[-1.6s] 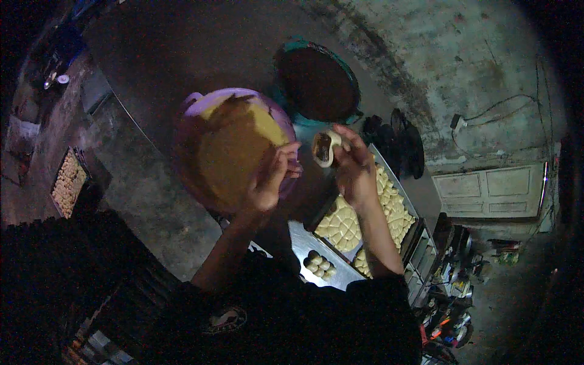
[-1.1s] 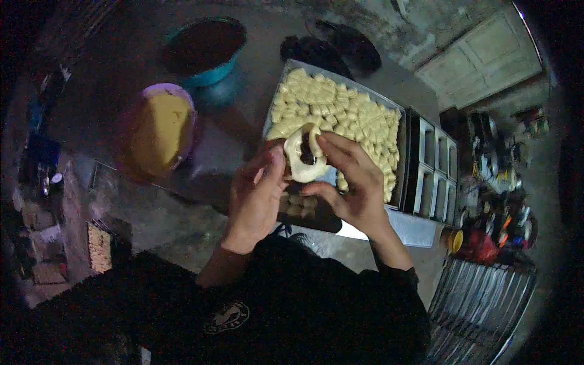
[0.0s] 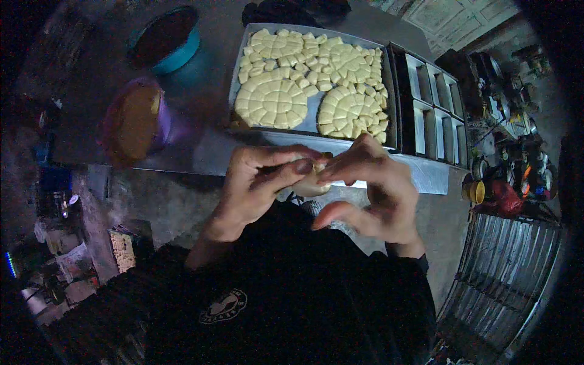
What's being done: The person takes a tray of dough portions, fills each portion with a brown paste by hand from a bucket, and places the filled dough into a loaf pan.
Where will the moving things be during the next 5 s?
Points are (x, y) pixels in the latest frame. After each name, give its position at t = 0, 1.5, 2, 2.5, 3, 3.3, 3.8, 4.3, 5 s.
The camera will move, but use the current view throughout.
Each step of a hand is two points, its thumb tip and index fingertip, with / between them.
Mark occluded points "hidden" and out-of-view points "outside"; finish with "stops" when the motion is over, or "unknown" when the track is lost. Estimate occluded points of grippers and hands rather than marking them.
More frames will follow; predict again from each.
dough portion: (312, 180) (307, 168) stops
dough portion: hidden (304, 84) (294, 116) (205, 91) (146, 81) (167, 55) (177, 73) (276, 96) (352, 184)
left hand: (306, 177)/(316, 158) (267, 135)/(269, 129) (287, 121)/(277, 109) (168, 114)/(185, 76) (140, 92)/(143, 86) (144, 95)/(147, 90) (157, 82)/(175, 73) (268, 106)/(271, 87) (349, 188)/(353, 173)
right hand: (318, 216)/(327, 173) (316, 96)/(308, 79) (305, 129)/(300, 112) (202, 94)/(210, 73) (145, 68)/(147, 54) (175, 52)/(166, 49) (178, 66)/(181, 54) (284, 116)/(284, 93) (360, 194)/(373, 180)

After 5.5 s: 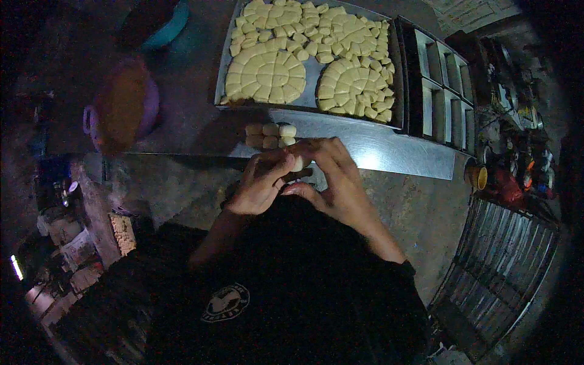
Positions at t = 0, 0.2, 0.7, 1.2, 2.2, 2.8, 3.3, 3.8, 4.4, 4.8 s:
dough portion: (296, 163) (280, 178) hidden hidden hidden hidden hidden hidden hidden hidden
cluster of filled dough balls: (271, 136) (271, 136) (271, 138) (270, 133) (427, 98) (429, 110) stops
dough portion: hidden hidden hidden hidden hidden (326, 57) (243, 62) (125, 98) (137, 47) (148, 59)
left hand: (291, 160)/(303, 152) (285, 166)/(287, 162) (256, 150)/(256, 123) (260, 148)/(263, 129) (300, 87)/(308, 89) (269, 103)/(278, 98) (207, 147)/(214, 73) (133, 111)/(116, 101) (116, 83)/(123, 75) (131, 71)/(145, 59)
right hand: (295, 182)/(301, 153) (279, 180)/(286, 156) (305, 145)/(307, 130) (283, 149)/(266, 135) (418, 102)/(427, 94) (331, 58)/(331, 52) (214, 91)/(215, 63) (127, 84)/(120, 68) (134, 37)/(135, 29) (151, 68)/(147, 39)

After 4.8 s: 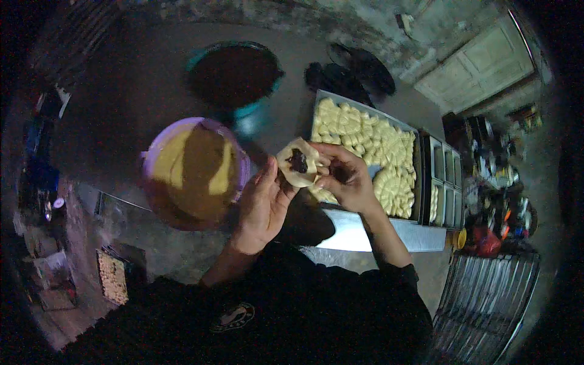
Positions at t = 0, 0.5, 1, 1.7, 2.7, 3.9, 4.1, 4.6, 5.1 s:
dough portion: (298, 162) (378, 231) (387, 260) (334, 236) (329, 225) stops
dough portion: hidden hidden hidden hidden (381, 203) (219, 97) (228, 100) (289, 158) (386, 220)
left hand: (273, 164)/(288, 157) (371, 227)/(375, 220) (393, 263)/(397, 249) (334, 230)/(336, 225) (363, 242)/(361, 236) (227, 165)/(220, 156) (220, 165)/(221, 157) (263, 157)/(277, 152) (370, 218)/(372, 203)
right hand: (313, 179)/(311, 146) (386, 252)/(391, 247) (400, 265)/(409, 257) (329, 238)/(341, 218) (376, 205)/(375, 197) (246, 104)/(229, 97) (250, 102)/(234, 96) (301, 157)/(300, 144) (382, 235)/(387, 225)

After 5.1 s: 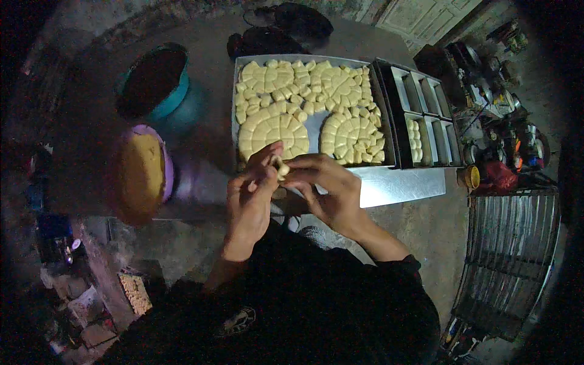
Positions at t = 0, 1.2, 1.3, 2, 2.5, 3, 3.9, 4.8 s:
dough portion: (280, 168) (270, 178) (270, 181) (280, 193) (274, 198) stops
dough portion: hidden hidden hidden (328, 141) (320, 144) (250, 163) (154, 100) (279, 158)
left hand: (273, 171)/(274, 152) (269, 167)/(274, 166) (264, 167)/(267, 165) (277, 204)/(281, 177) (277, 204)/(279, 183) (240, 185)/(224, 155) (153, 154)/(156, 146) (278, 177)/(272, 147)
right hand: (294, 190)/(291, 174) (263, 189)/(276, 157) (273, 188)/(281, 166) (332, 153)/(327, 149) (322, 150)/(317, 142) (262, 165)/(261, 149) (165, 100)/(150, 98) (296, 181)/(283, 161)

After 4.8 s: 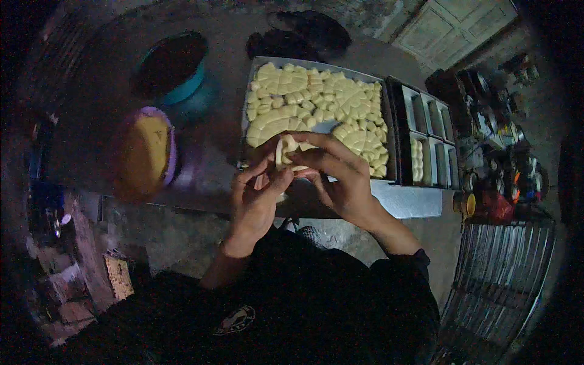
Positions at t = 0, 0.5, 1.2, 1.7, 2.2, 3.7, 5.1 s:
dough portion: (290, 153) (353, 216) (267, 170) (305, 202) (292, 197) (292, 197) hidden
dough portion: hidden hidden hidden hidden (335, 148) (172, 87) (361, 217)
left hand: (286, 171)/(284, 142) (342, 195)/(347, 189) (255, 164)/(273, 161) (255, 171)/(264, 167) (289, 206)/(293, 195) (175, 139)/(163, 133) (356, 200)/(363, 190)
right hand: (303, 177)/(294, 155) (362, 223)/(364, 217) (261, 188)/(260, 148) (302, 204)/(304, 197) (333, 153)/(331, 147) (180, 89)/(169, 86) (373, 222)/(378, 215)

